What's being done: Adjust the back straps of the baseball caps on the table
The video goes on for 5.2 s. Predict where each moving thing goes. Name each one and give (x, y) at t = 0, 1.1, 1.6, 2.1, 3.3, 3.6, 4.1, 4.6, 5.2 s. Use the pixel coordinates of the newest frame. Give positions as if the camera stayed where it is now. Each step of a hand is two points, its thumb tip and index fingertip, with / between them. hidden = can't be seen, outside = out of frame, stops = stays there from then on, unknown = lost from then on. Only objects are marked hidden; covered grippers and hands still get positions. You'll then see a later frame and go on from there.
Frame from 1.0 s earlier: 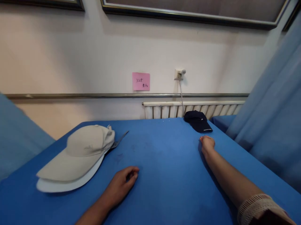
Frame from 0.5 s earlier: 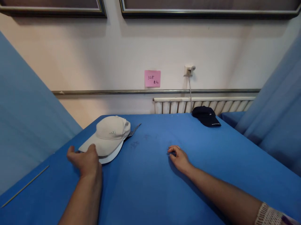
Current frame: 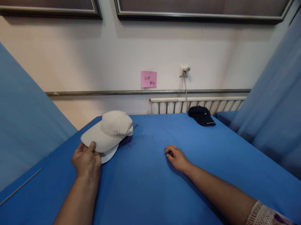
beige baseball cap: (111, 130) (171, 142) (162, 138) (156, 139) stops
left hand: (96, 142)/(86, 140) (151, 144)/(150, 140) (149, 135)/(150, 134) (142, 136)/(140, 132) (155, 160)/(156, 165) (165, 160)/(166, 164) (161, 155)/(161, 158) (166, 164)/(168, 168) (162, 154)/(163, 155)
right hand: (168, 156)/(166, 153) (181, 135)/(180, 138) (177, 138)/(176, 140) (176, 148)/(178, 150) (173, 146)/(175, 148) (168, 150)/(171, 152) (174, 161)/(167, 157) (169, 152)/(170, 152) (167, 155)/(167, 151)

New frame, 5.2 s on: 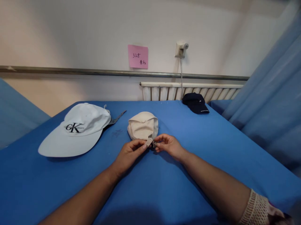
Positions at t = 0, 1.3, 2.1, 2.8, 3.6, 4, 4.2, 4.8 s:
left hand: (149, 146)/(150, 146) (147, 146)/(150, 147) (149, 149)/(151, 150) (150, 150)/(149, 153) (151, 150)/(152, 151) (150, 150)/(151, 147) (151, 150)/(152, 145) (148, 151)/(149, 146)
right hand: (155, 146)/(156, 142) (153, 149)/(153, 145) (158, 153)/(157, 150) (156, 152)/(156, 148) (154, 153)/(154, 149) (155, 152)/(154, 148) (154, 153)/(154, 149) (156, 149)/(156, 146)

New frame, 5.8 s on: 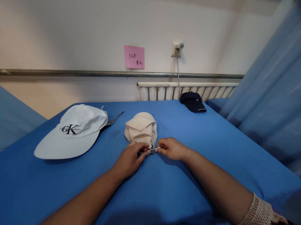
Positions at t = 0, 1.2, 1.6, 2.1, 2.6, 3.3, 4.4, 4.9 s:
right hand: (158, 150)/(159, 151) (156, 146)/(158, 150) (156, 144)/(158, 147) (156, 142)/(158, 146) (160, 140)/(160, 143) (155, 142)/(157, 144) (156, 139)/(158, 143) (145, 143)/(146, 142)

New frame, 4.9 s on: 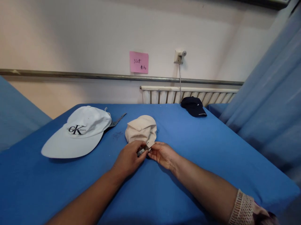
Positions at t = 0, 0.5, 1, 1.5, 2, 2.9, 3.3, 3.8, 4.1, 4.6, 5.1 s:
left hand: (146, 152)/(147, 149) (146, 153)/(148, 150) (143, 147)/(142, 141) (143, 147)/(144, 146) (143, 148)/(145, 138) (146, 148)/(145, 146) (143, 146)/(143, 146) (145, 146)/(144, 146) (143, 146)/(143, 145) (146, 147)/(147, 146) (145, 150)/(145, 143)
right hand: (148, 145)/(149, 144) (149, 149)/(153, 146) (154, 143)/(156, 143) (154, 142)/(156, 142) (153, 143)/(155, 143) (150, 144)/(152, 145) (150, 145)/(150, 147) (149, 144)/(149, 147) (150, 142)/(151, 149) (149, 145)/(150, 148) (150, 144)/(154, 147)

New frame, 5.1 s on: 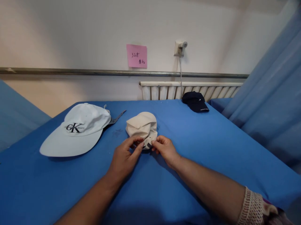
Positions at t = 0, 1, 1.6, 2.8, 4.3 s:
left hand: (145, 147)/(144, 141) (153, 139)/(150, 141) (151, 137)/(148, 140) (152, 143)/(149, 144) (153, 143)/(150, 144)
right hand: (150, 141)/(154, 144) (144, 147)/(149, 145) (146, 147)/(146, 147) (153, 147)/(155, 147) (155, 143)/(159, 145)

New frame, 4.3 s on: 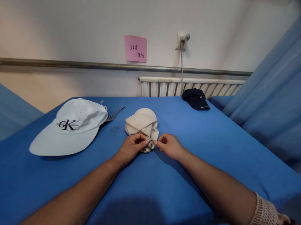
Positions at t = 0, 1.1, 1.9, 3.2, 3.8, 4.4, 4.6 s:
left hand: (152, 142)/(148, 143) (149, 138)/(145, 142) (150, 138)/(146, 142) (150, 140)/(147, 138) (147, 138)/(144, 137) (147, 138)/(145, 136) (149, 142)/(146, 138)
right hand: (154, 142)/(158, 144) (156, 142)/(157, 143) (155, 142)/(152, 143) (155, 142)/(153, 137) (151, 143)/(151, 141) (154, 141)/(151, 139) (155, 143)/(154, 142)

